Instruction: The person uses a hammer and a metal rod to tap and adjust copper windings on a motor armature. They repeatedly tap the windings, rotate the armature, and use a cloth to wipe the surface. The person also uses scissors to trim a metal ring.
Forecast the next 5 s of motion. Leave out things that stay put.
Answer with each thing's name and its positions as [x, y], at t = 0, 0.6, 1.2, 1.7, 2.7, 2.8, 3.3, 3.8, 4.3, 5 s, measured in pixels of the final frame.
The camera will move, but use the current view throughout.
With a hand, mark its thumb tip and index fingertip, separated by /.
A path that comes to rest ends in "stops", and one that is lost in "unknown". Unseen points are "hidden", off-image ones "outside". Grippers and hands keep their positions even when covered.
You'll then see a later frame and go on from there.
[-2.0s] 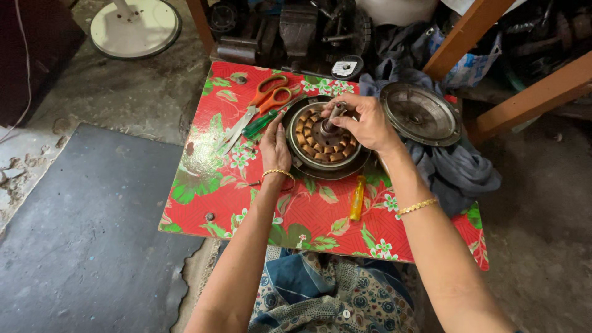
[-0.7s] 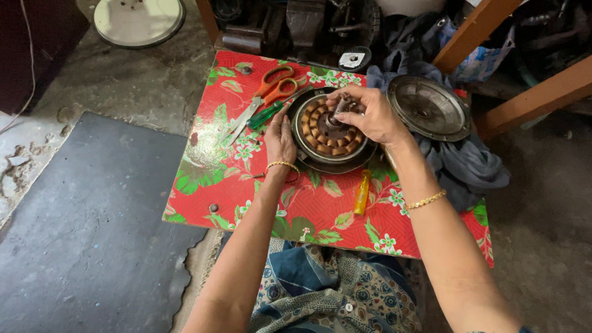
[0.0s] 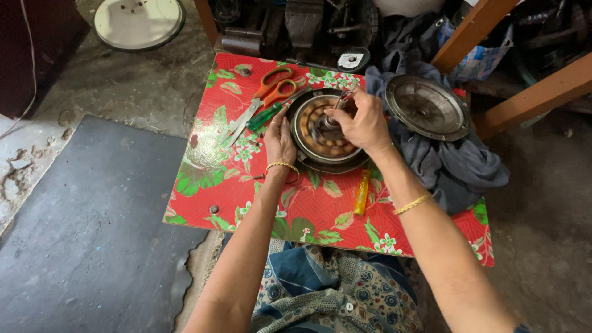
left hand: [285, 118]/[286, 106] [284, 119]/[286, 106] [285, 119]/[287, 107] [286, 120]/[287, 108] [286, 121]/[287, 108] [286, 120]/[287, 108] [286, 119]/[287, 106] [287, 120]/[288, 106] [285, 124]/[277, 106] [314, 118]/[295, 111]
right hand: [327, 108]/[343, 105] [395, 79]/[394, 114] [397, 85]/[380, 116] [342, 120]/[344, 92] [335, 122]/[332, 116] [332, 113]/[334, 110] [332, 115]/[340, 111] [338, 122]/[336, 114] [363, 125]/[364, 106] [369, 123]/[371, 115]

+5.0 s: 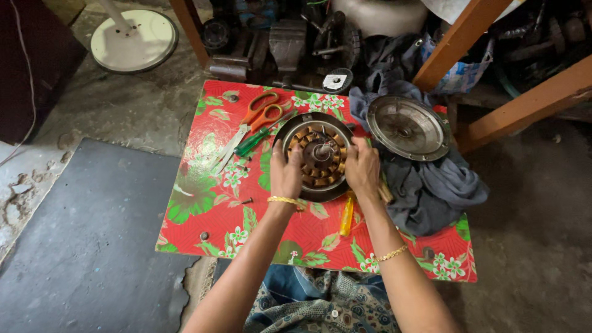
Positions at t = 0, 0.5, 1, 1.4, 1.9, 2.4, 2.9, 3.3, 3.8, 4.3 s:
left hand: [297, 146]/[279, 137] [276, 132]/[285, 130] [272, 134]/[277, 125] [276, 129]/[279, 123] [270, 124]/[290, 122] [276, 127]/[274, 121] [264, 132]/[290, 128] [264, 121]/[299, 129] [267, 126]/[287, 127] [262, 125]/[285, 131]
right hand: [352, 147]/[354, 138] [349, 147]/[350, 140] [349, 146]/[348, 143] [343, 146]/[343, 148] [353, 144]/[346, 144] [347, 138]/[346, 141] [330, 122]/[341, 133] [315, 119]/[322, 124] [339, 123]/[342, 126] [347, 144]/[345, 141]

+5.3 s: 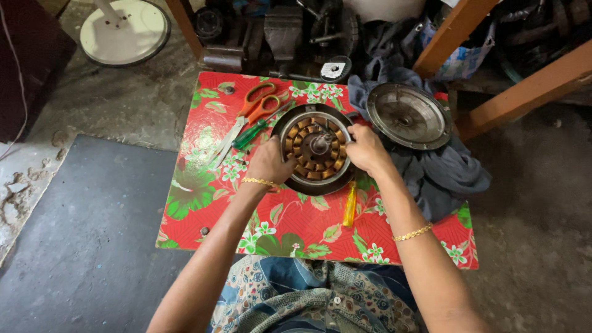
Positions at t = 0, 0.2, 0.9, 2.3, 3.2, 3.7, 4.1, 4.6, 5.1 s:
fan motor armature with copper windings, shaft and dark housing: [315, 149] [317, 149] [314, 150] [313, 146] [314, 147] [309, 133] [308, 133] [312, 127] [315, 123]
silver metal ring: [315, 148] [319, 148] [315, 149] [221, 105] [238, 117] stops
left hand: [294, 158]/[280, 149] [306, 191]/[275, 127] [309, 191]/[288, 121] [188, 112]/[179, 98] [262, 135]/[245, 116] [301, 161]/[271, 113] [306, 161]/[271, 101] [310, 149]/[296, 105] [296, 123]/[299, 111]
right hand: [349, 144]/[346, 131] [349, 144]/[346, 134] [349, 145]/[346, 139] [354, 121]/[338, 108] [362, 100]/[335, 120] [413, 86]/[375, 111] [420, 117]/[383, 132] [353, 133]/[352, 125] [335, 150]/[338, 146]

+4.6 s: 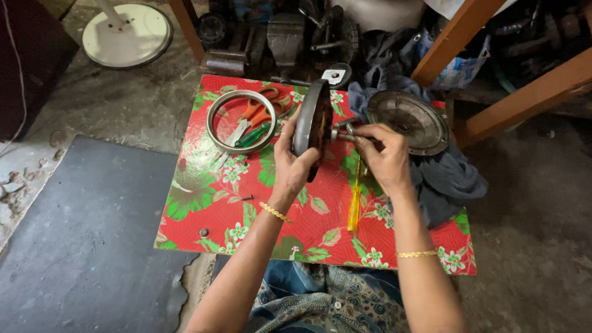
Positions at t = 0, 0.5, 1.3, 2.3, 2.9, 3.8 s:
left hand: [314, 151]/[301, 108] [300, 126]/[303, 114] [315, 133]/[310, 116] [313, 140]/[307, 119] [329, 135]/[325, 84] [321, 118]/[310, 85]
right hand: [355, 137]/[355, 129] [338, 153]/[341, 149] [330, 140]/[326, 109] [349, 128]/[343, 101] [351, 130]/[345, 104] [339, 133]/[327, 105]

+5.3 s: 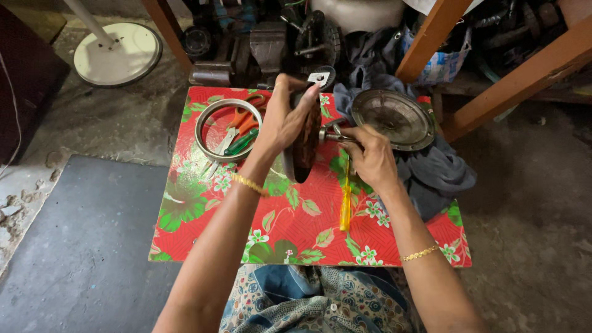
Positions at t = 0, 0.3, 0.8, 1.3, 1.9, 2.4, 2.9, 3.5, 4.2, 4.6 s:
fan motor armature with copper windings, shaft and dark housing: [305, 135] [307, 132] [310, 133] [312, 136] [312, 136] [312, 136] [311, 136] [312, 135] [333, 137] [332, 131]
left hand: [313, 90]/[299, 83] [320, 79]/[320, 70] [319, 84]/[322, 74] [320, 84]/[321, 74] [323, 81]/[324, 71] [318, 83]/[318, 73] [318, 84]/[318, 73] [317, 81]/[316, 72] [361, 87]/[313, 77] [366, 102]/[298, 84]
right hand: [344, 143]/[342, 130] [346, 142]/[349, 132] [352, 128]/[355, 154] [385, 131]/[401, 125] [383, 153]/[388, 143] [375, 156]/[390, 142] stops

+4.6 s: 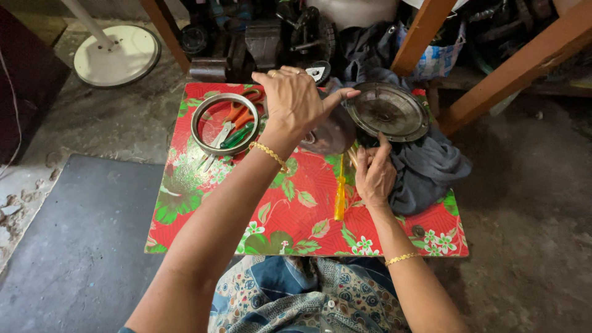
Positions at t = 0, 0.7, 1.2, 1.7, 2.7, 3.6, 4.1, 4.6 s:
fan motor armature with copper windings, shaft and dark housing: [322, 123] [320, 112] [321, 112] [317, 109] [311, 124] [302, 147] [303, 149] [304, 142]
left hand: [354, 93]/[288, 78] [349, 87]/[318, 57] [349, 84]/[340, 67] [344, 82]/[331, 70] [315, 89]/[313, 80] [265, 150]/[248, 134] [261, 149]/[257, 135] [262, 137]/[260, 126]
right hand: [362, 149]/[380, 134] [359, 148]/[379, 135] [296, 132]/[332, 110] [297, 128]/[323, 114] [361, 101]/[355, 107] [341, 137]/[343, 130] [343, 143]/[346, 137] [348, 140]/[348, 136]

